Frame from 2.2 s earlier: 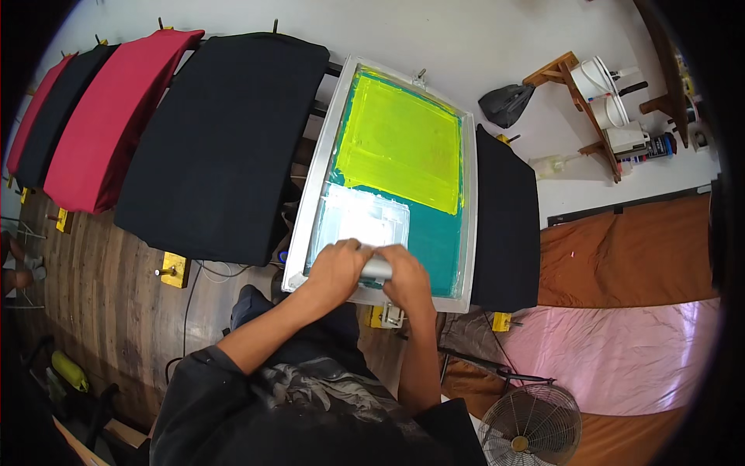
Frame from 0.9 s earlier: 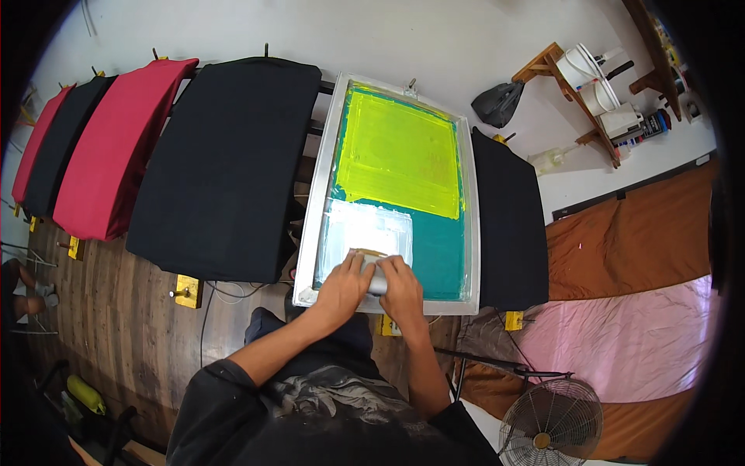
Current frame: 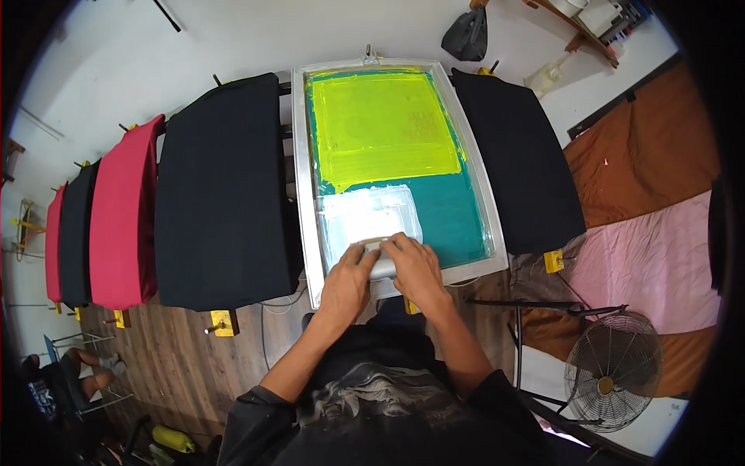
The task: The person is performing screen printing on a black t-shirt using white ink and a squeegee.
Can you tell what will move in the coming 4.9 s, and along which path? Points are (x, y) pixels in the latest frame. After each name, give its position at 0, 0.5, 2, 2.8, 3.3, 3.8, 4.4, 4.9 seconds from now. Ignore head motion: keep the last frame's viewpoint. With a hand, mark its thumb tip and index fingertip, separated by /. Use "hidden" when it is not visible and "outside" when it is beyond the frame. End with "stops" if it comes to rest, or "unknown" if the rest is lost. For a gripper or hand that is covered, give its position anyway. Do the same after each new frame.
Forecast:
aluminum-handled squeegee: (377, 260) (375, 262) (381, 267) (374, 224) (382, 279) (372, 243) (371, 227) (374, 241)
left hand: (360, 276)/(374, 250) (353, 283)/(370, 251) (359, 285)/(376, 256) (354, 235)/(370, 213) (361, 294)/(373, 267) (351, 258)/(366, 234) (349, 239)/(364, 219) (351, 253)/(365, 229)
right hand: (399, 269)/(386, 248) (388, 267)/(380, 254) (400, 276)/(387, 258) (397, 227)/(382, 212) (406, 288)/(390, 267) (398, 250)/(381, 231) (394, 230)/(378, 216) (396, 240)/(381, 227)

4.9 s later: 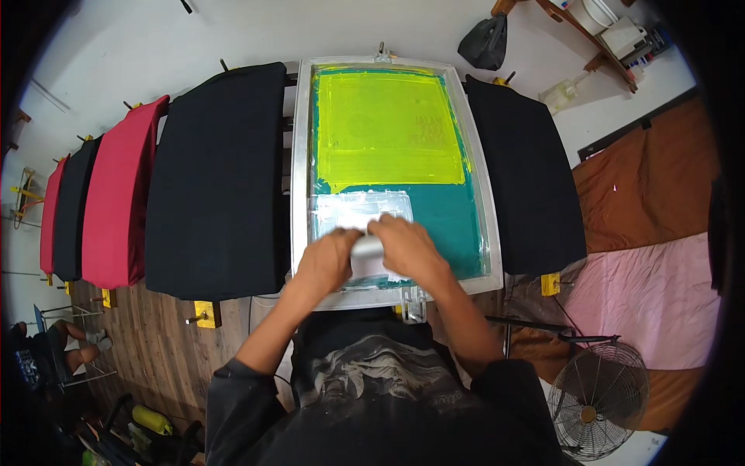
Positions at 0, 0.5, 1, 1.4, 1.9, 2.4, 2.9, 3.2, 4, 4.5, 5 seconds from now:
aluminum-handled squeegee: (367, 247) (368, 288) (364, 230) (366, 286) (379, 267) (377, 243) (360, 231) (355, 241) (385, 234) (366, 233) (371, 267)
left hand: (342, 257)/(358, 235) (347, 295)/(363, 271) (340, 236)/(358, 218) (344, 292)/(359, 269) (359, 283)/(372, 257) (352, 250)/(365, 229) (338, 242)/(348, 226) (335, 250)/(343, 232) (365, 244)/(373, 230) (342, 244)/(360, 227) (348, 276)/(363, 256)
right hand: (390, 248)/(375, 233) (390, 298)/(374, 272) (384, 235)/(373, 218) (389, 290)/(377, 274) (402, 280)/(386, 253) (398, 245)/(382, 227) (381, 234)/(367, 220) (377, 241)/(362, 229) (407, 239)/(392, 226) (388, 244)/(376, 231) (395, 270)/(378, 252)

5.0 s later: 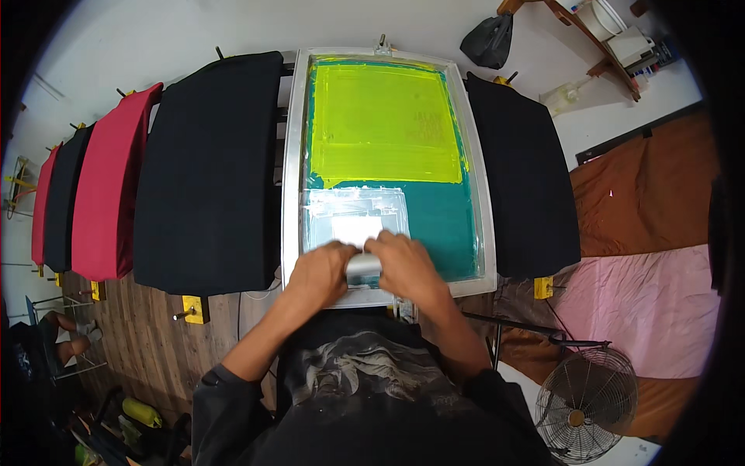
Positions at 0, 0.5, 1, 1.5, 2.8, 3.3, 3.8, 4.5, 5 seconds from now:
aluminum-handled squeegee: (363, 266) (368, 271) (353, 237) (362, 239) (359, 253) (360, 254) (361, 255) (361, 269) (357, 272)
left hand: (340, 275)/(355, 254) (345, 282)/(357, 259) (330, 246)/(346, 226) (340, 247)/(353, 232) (333, 262)/(350, 237) (336, 268)/(349, 242) (338, 273)/(352, 246) (340, 288)/(353, 258) (338, 289)/(352, 259)
right hand: (387, 269)/(371, 251) (387, 275)/(377, 258) (377, 245)/(361, 221) (386, 246)/(372, 229) (381, 263)/(367, 239) (378, 264)/(367, 245) (381, 263)/(369, 243) (383, 290)/(371, 259) (380, 290)/(366, 264)

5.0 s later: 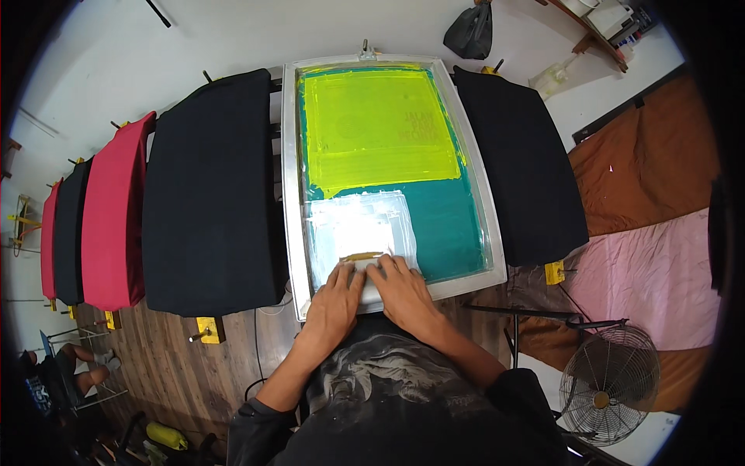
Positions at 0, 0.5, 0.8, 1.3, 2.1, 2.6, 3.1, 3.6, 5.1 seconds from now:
aluminum-handled squeegee: (365, 277) (368, 282) (367, 272) (368, 283) (374, 291) (368, 256) (363, 231) (370, 290) (370, 276)
left hand: (349, 296)/(359, 265) (349, 303)/(361, 274) (349, 299)/(359, 267) (352, 306)/(361, 275) (356, 314)/(364, 281) (349, 275)/(357, 249) (341, 250)/(351, 228) (347, 303)/(358, 277) (349, 287)/(359, 265)
right hand: (390, 293)/(374, 268) (389, 298)/(375, 272) (391, 289)/(376, 266) (392, 300)/(377, 273) (395, 306)/(381, 280) (391, 262)/(373, 241) (385, 240)/(368, 223) (392, 290)/(375, 271) (394, 275)/(376, 260)

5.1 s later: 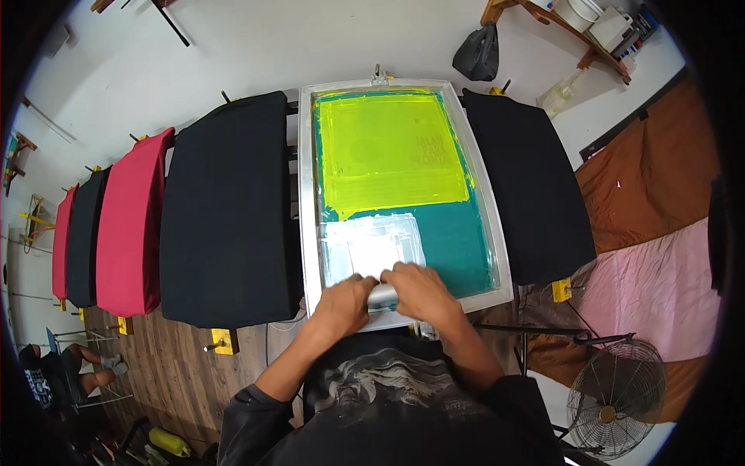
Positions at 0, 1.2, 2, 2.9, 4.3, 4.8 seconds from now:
left hand: (361, 305)/(371, 284) (354, 300)/(372, 275) (354, 305)/(371, 280) (355, 308)/(371, 281) (357, 320)/(373, 287) (357, 321)/(374, 291)
right hand: (403, 295)/(387, 280) (402, 292)/(385, 275) (395, 302)/(383, 281) (396, 299)/(382, 279) (399, 307)/(387, 291) (399, 311)/(388, 292)

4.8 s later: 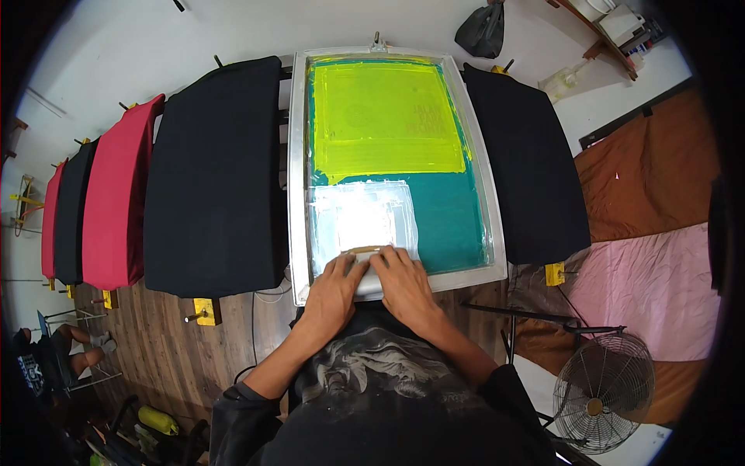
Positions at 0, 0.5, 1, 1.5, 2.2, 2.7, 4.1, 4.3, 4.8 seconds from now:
aluminum-handled squeegee: (368, 271) (372, 283) (370, 273) (372, 275) (365, 233) (366, 255) (389, 252) (359, 202) (356, 260)
left hand: (345, 290)/(364, 259) (348, 302)/(367, 268) (347, 295)/(365, 262) (346, 290)/(367, 258) (340, 240)/(356, 223) (343, 261)/(356, 246) (364, 264)/(367, 248) (339, 217)/(343, 202) (334, 272)/(341, 257)
right hand: (389, 282)/(377, 261) (395, 296)/(380, 271) (389, 283)/(378, 266) (396, 283)/(380, 260) (387, 237)/(373, 221) (390, 257)/(379, 245) (404, 258)/(386, 244) (380, 211)/(367, 200) (379, 258)/(366, 248)

